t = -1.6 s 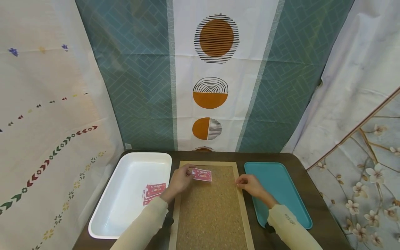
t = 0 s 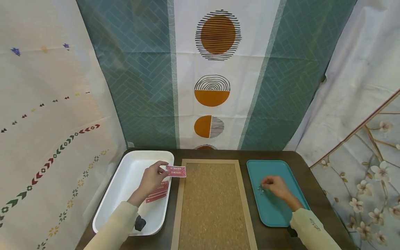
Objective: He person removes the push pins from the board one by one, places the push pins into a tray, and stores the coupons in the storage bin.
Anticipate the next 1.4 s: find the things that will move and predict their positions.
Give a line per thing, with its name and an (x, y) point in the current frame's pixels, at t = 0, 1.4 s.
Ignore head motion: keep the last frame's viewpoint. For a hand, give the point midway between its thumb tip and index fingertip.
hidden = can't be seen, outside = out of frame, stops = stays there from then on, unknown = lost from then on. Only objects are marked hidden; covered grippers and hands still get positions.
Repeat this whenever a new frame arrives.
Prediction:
pink coupon with white text: (176, 171) (158, 185)
left hand: (166, 169) (147, 183)

